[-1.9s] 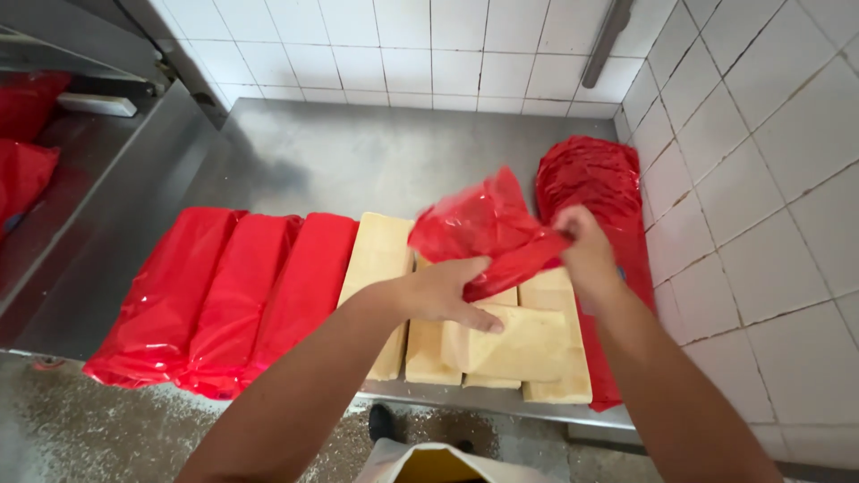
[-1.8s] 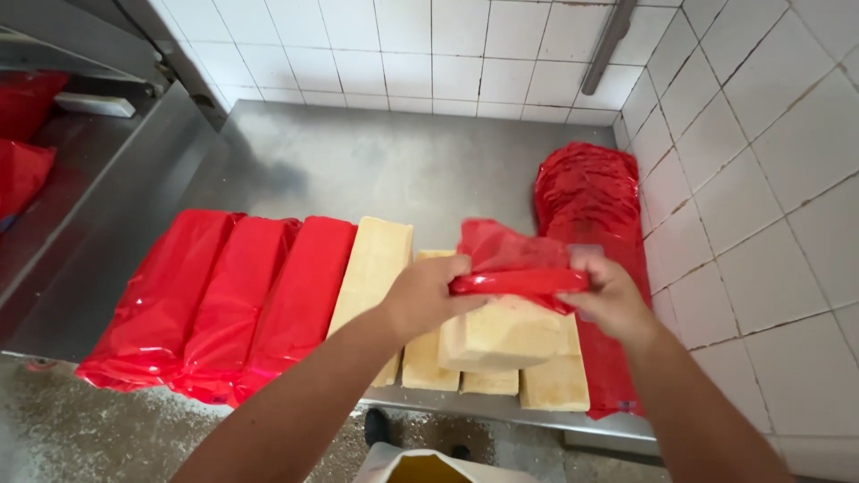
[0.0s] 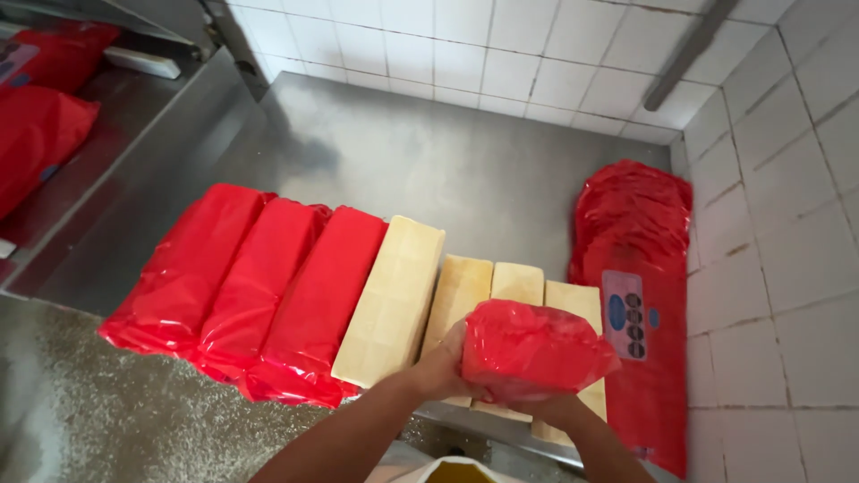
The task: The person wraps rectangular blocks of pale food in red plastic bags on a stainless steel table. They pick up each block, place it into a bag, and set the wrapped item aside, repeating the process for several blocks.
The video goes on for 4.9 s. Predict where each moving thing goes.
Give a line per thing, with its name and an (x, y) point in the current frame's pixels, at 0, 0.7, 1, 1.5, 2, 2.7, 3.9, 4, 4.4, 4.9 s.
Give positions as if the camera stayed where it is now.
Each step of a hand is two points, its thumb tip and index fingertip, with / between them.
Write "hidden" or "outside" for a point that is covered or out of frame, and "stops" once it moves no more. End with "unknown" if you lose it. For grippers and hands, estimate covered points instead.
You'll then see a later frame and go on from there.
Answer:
red plastic bag: (534, 349) (330, 259) (81, 268) (116, 255) (136, 254) stops
red plastic bag: (634, 315) (634, 315) (634, 315) (634, 315) (634, 315) (634, 315) (596, 422) (582, 428) (563, 436) (480, 476)
left hand: (494, 404)/(498, 316) (301, 332)/(324, 277) (64, 276)/(83, 266) (91, 240)/(119, 233) (176, 247)/(168, 210) (374, 386)/(361, 344) (542, 461)/(547, 428) (500, 440)/(512, 427) outside/(519, 463) (420, 452)/(443, 458)
right hand: (498, 420)/(500, 392) (320, 328)/(321, 287) (58, 274)/(44, 273) (71, 311)/(101, 296) (441, 376)/(440, 378) (614, 408)/(613, 400) (534, 422)/(528, 419) (541, 446)/(551, 405) (577, 471)/(574, 460) (521, 465)/(512, 457)

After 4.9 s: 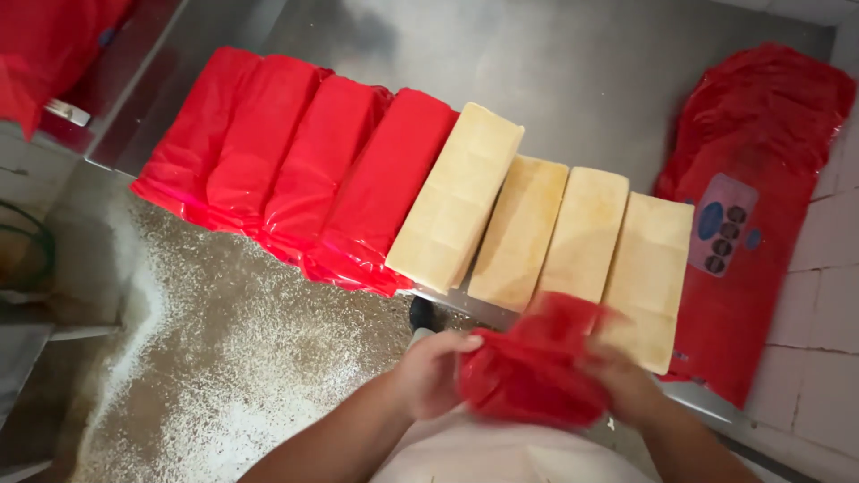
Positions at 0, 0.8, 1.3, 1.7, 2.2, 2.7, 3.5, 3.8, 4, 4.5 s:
red plastic bag: (537, 369) (246, 301) (385, 238) (413, 142) (435, 122) (470, 131) (438, 107) (429, 100) (425, 100) (430, 197)
pale cheese block: (456, 197) (452, 194) (500, 236) (554, 152) (606, 163) (599, 178) (615, 154) (616, 153) (611, 159) (544, 153)
left hand: (477, 340)/(499, 348) (324, 333)/(288, 303) (461, 266)/(480, 251) (548, 81)/(519, 78) (638, 104)/(591, 83) (655, 113)/(605, 92) (623, 74)/(615, 59) (633, 64)/(619, 65) (642, 61)/(597, 59) (538, 76)/(520, 82)
right hand: (574, 365)/(564, 356) (467, 248)/(460, 246) (548, 244)/(506, 261) (595, 231)/(605, 199) (611, 246)/(652, 188) (613, 186)/(638, 144) (597, 425)/(621, 441) unknown

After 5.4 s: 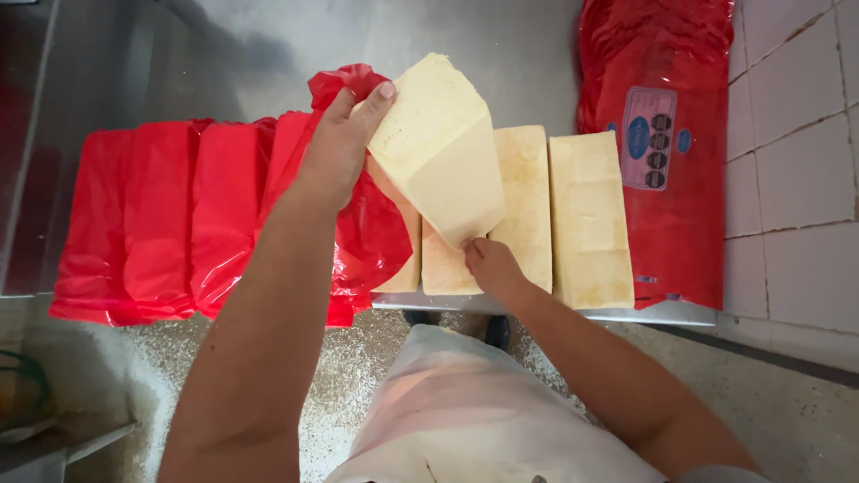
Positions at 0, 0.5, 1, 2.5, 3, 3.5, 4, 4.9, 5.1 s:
red plastic bag: (365, 215) (352, 231) (352, 238) (344, 242) (341, 250) (324, 290) (348, 194) (558, 193) (558, 190)
pale cheese block: (439, 148) (414, 156) (415, 161) (405, 168) (402, 178) (384, 220) (431, 261) hidden hidden
left hand: (391, 83)/(397, 97) (352, 98)/(324, 106) (326, 108)/(329, 119) (341, 118)/(345, 126) (337, 134)/(341, 138) (295, 196)/(323, 189) (422, 246)/(421, 199) (485, 282)/(467, 261) (472, 299)/(453, 269)
right hand: (466, 241)/(472, 268) (528, 324)/(538, 340) (437, 304)/(431, 310) (460, 249)/(464, 270) (520, 343)/(540, 360) (560, 391)/(542, 342) (481, 157)/(448, 82) (567, 298)/(585, 273) (549, 296)/(576, 290)

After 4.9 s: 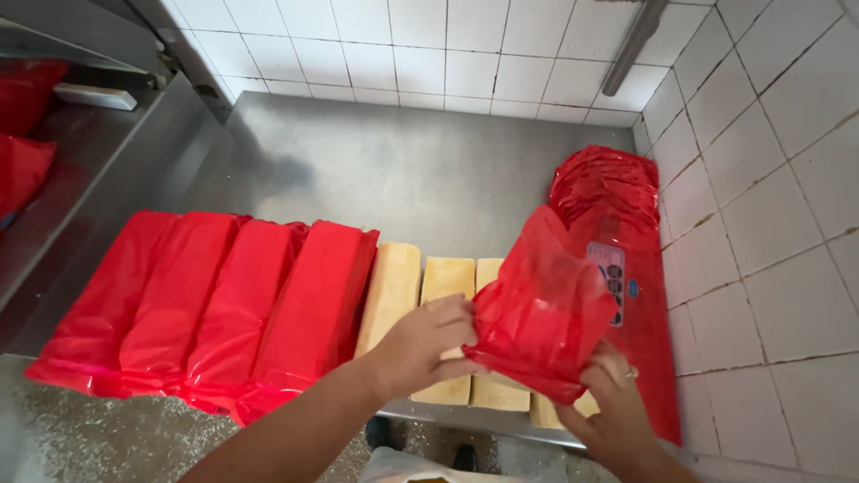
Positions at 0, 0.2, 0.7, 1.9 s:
red plastic bag: (541, 309) (540, 307) (524, 322) (347, 330)
left hand: (485, 371)/(472, 352) (474, 385)/(458, 360) (444, 380)/(447, 350) (333, 341)/(328, 316)
right hand: (546, 403)/(561, 380) (531, 402)/(553, 397) (514, 398)/(511, 378) (370, 338)/(358, 324)

